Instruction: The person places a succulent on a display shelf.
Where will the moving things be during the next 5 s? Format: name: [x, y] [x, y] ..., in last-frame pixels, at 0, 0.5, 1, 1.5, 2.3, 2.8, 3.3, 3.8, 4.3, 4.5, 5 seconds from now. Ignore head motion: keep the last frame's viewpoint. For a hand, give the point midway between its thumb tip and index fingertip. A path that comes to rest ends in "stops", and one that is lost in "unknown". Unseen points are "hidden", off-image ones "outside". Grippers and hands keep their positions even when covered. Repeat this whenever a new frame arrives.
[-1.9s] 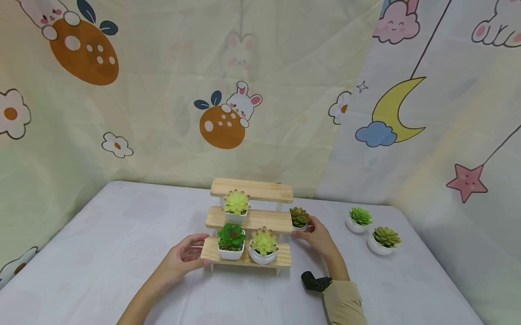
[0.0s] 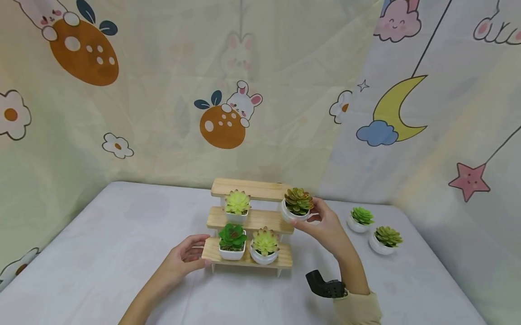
reddish-brown succulent in round white pot: [297, 206] [284, 208] [280, 209] [275, 209] [269, 209] stops
right hand: [299, 212] [285, 215] [281, 214] [278, 215] [275, 214] [273, 216] [274, 217] [274, 215] [298, 210] [322, 206] [375, 209]

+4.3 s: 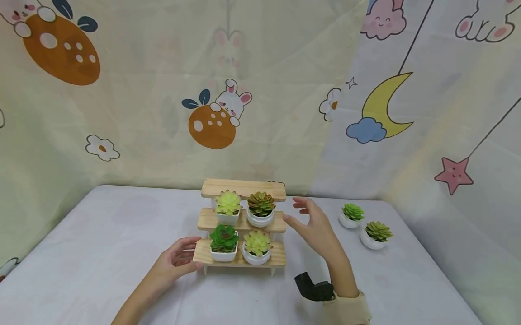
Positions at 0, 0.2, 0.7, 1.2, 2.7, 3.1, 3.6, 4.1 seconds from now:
olive-green succulent in round white pot: [376, 235] [376, 235] [376, 235] [376, 235] [376, 234] [376, 235] [373, 224] [355, 210]
right hand: [290, 208] [314, 203] [366, 206] [387, 225] [379, 241] [379, 241] [377, 227] [357, 214]

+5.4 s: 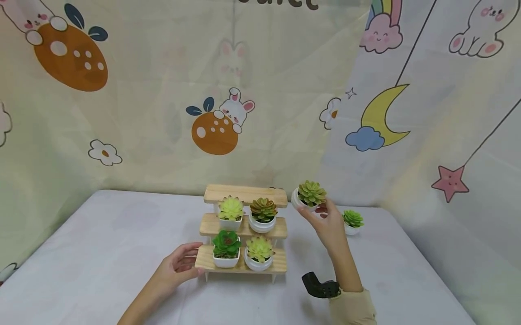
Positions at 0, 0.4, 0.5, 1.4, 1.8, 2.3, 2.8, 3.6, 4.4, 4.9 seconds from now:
olive-green succulent in round white pot: [309, 197] [282, 179] [275, 175] [245, 179] [241, 181] [238, 181] stops
right hand: [307, 203] [283, 185] [275, 183] [248, 189] [244, 190] [241, 191] [247, 181] [318, 199] [358, 214] [360, 222]

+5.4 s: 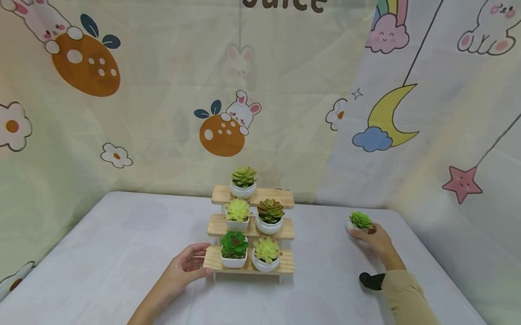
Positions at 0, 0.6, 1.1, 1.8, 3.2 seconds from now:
bright green succulent in round white pot: [359, 224] [359, 225] [352, 223] [329, 199] [272, 183]
right hand: [365, 228] [365, 228] [357, 227] [332, 203] [274, 188]

